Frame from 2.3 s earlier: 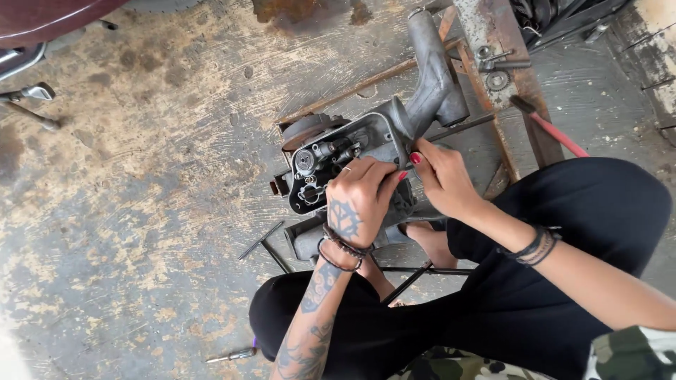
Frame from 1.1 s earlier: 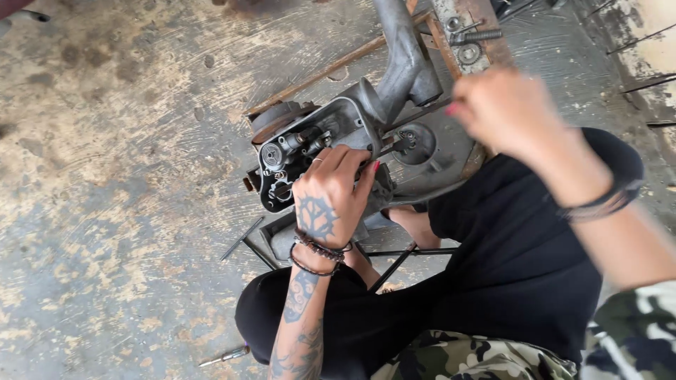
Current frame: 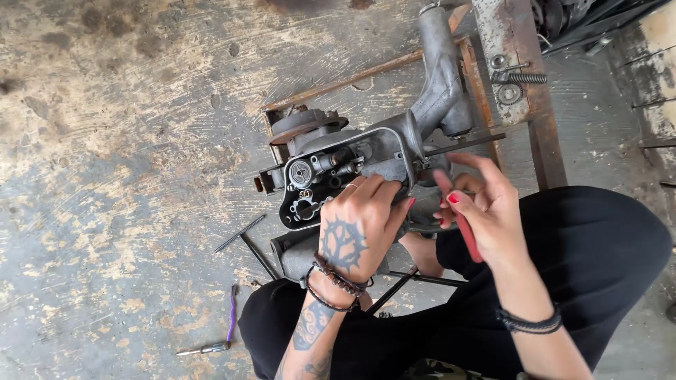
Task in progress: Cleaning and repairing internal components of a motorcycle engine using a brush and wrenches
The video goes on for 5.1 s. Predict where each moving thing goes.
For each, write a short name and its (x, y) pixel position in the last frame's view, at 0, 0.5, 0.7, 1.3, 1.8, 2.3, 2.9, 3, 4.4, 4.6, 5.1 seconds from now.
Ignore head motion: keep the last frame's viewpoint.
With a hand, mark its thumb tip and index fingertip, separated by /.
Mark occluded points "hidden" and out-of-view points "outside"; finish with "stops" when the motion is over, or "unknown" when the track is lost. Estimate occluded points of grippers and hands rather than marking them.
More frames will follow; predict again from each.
red-handled wire brush: (456, 214) (444, 215) (430, 202) (451, 192) (435, 192) (430, 209) (433, 219) (434, 215) (450, 152) stops
left hand: (408, 202)/(397, 191) (412, 199)/(399, 193) (411, 198)/(400, 192) (412, 199)/(399, 191) (411, 198)/(399, 190) (413, 197)/(401, 191) (415, 197)/(401, 190) (415, 197)/(402, 191) (292, 204)/(292, 190) (297, 187)/(288, 202) (300, 185)/(290, 205)
right hand: (448, 193)/(450, 163) (436, 205)/(446, 203) (428, 196)/(438, 196) (457, 171)/(449, 174) (443, 179)/(436, 192) (435, 175)/(430, 196) (435, 180)/(431, 199) (433, 177)/(429, 195) (398, 160)/(404, 122) (401, 152)/(407, 128) (402, 153)/(409, 127)

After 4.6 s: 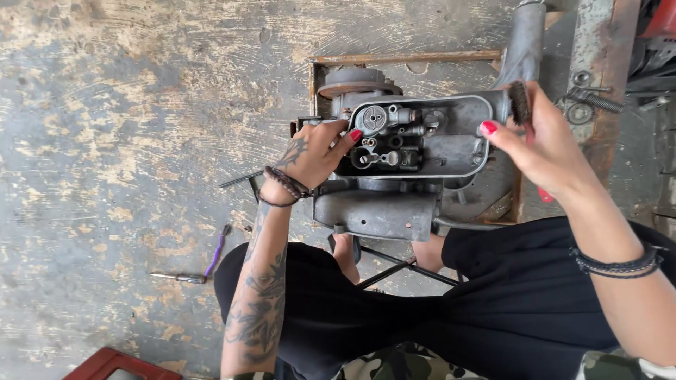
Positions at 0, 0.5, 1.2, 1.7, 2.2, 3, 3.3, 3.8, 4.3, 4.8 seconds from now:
red-handled wire brush: (530, 141) (530, 138) (561, 149) (567, 145) (575, 122) (553, 135) (497, 190) (519, 189) (530, 164) (518, 177)
left hand: (357, 135)/(340, 147) (360, 133)/(341, 151) (471, 156)/(470, 166) (478, 174)/(479, 185) (465, 177)/(472, 183) (456, 189)/(468, 167) (469, 181)/(473, 160) (470, 176)/(475, 153) (468, 177)/(473, 156) (465, 179)/(474, 156)
right hand: (484, 127)/(495, 106) (484, 128)/(497, 105) (514, 172)/(525, 158) (541, 174)/(552, 156) (517, 155)/(545, 146) (555, 131)/(561, 119) (495, 187)/(495, 177) (511, 188)/(512, 174) (511, 162)/(511, 152) (509, 171)/(512, 162)

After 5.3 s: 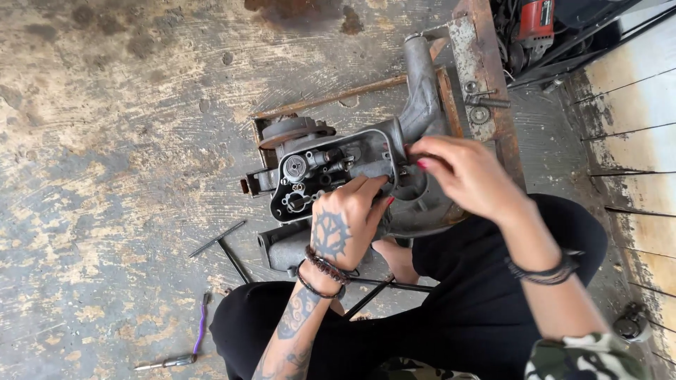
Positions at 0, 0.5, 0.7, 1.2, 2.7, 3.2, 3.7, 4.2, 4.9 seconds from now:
red-handled wire brush: (431, 160) (432, 146) (448, 118) (407, 124) (448, 125) (440, 116) (453, 102) (417, 132) (423, 137)
left hand: (390, 198)/(386, 181) (384, 200)/(383, 181) (326, 174)/(332, 163) (304, 171)/(292, 148) (308, 172)/(289, 148) stops
right hand: (426, 163)/(412, 155) (451, 143)/(421, 143) (466, 130)/(450, 121) (418, 125)/(417, 127) (456, 124)/(445, 122) (446, 119)/(448, 113) (463, 94)/(463, 90) (421, 87)/(421, 106) (434, 98)/(434, 113)

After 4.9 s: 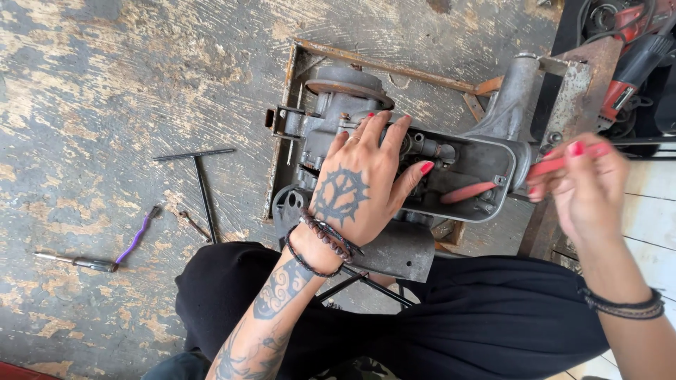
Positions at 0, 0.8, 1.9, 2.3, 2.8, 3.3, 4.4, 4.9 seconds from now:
red-handled wire brush: (528, 173) (542, 174) (633, 164) (512, 171) (528, 164) (503, 161) (564, 166) (580, 191)
left hand: (428, 162)/(407, 118) (425, 165)/(404, 119) (424, 173)/(403, 117) (425, 175)/(402, 119) (425, 177)/(405, 121) (428, 174)/(406, 119) (432, 176)/(408, 116) (424, 177)/(410, 121)
right hand: (572, 143)/(558, 156) (609, 146)/(592, 162) outside (529, 183)/(541, 176) (561, 174)/(563, 174) (524, 160)/(538, 174) (585, 160)/(620, 175) unknown

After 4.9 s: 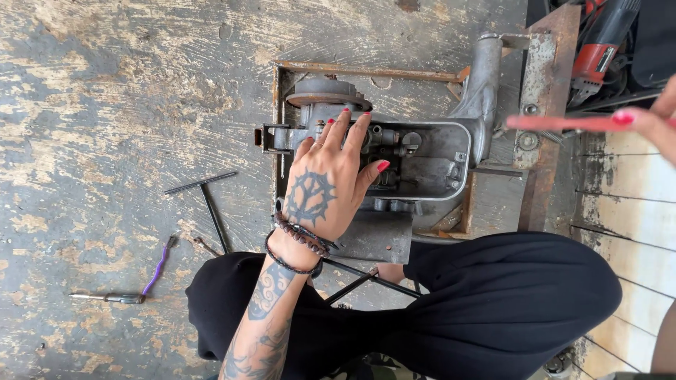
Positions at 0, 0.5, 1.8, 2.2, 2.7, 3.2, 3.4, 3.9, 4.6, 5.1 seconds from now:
red-handled wire brush: (543, 153) (559, 182) (423, 196) (445, 181) (441, 158) (441, 173) (436, 176) (470, 172) (429, 160) (443, 174)
left hand: (388, 161)/(367, 114) (374, 207)/(368, 115) (350, 198)/(364, 117) (335, 198)/(338, 121) (340, 195)/(332, 135) (340, 188)/(328, 135) (339, 188)/(329, 132) (330, 192)/(330, 132) (299, 168)/(327, 141) (300, 174)/(322, 149)

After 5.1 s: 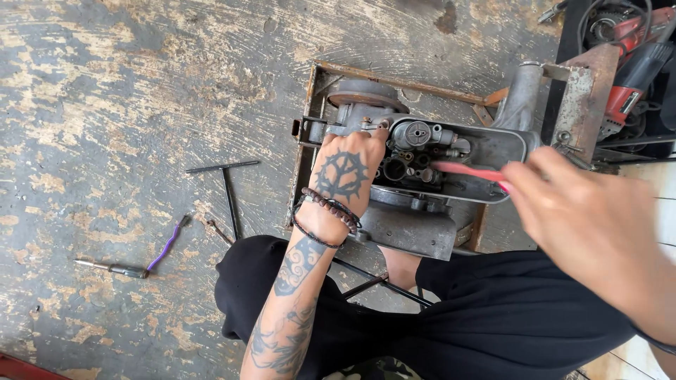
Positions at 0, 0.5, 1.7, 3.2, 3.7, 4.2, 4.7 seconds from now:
red-handled wire brush: (499, 177) (504, 179) (546, 189) (508, 166) (520, 170) (532, 165) (536, 163)
left hand: (350, 163)/(375, 142) (351, 159)/(374, 148) (330, 212)/(364, 162) (238, 185)/(221, 177) (254, 253)/(236, 276) (237, 255)/(239, 266) (238, 258)/(240, 264)
right hand: (508, 178)/(528, 188) (512, 185)/(531, 187) (563, 204)/(556, 183) (524, 185)/(523, 163) (530, 185)/(530, 165) (542, 183)/(541, 166) (545, 181)/(544, 165)

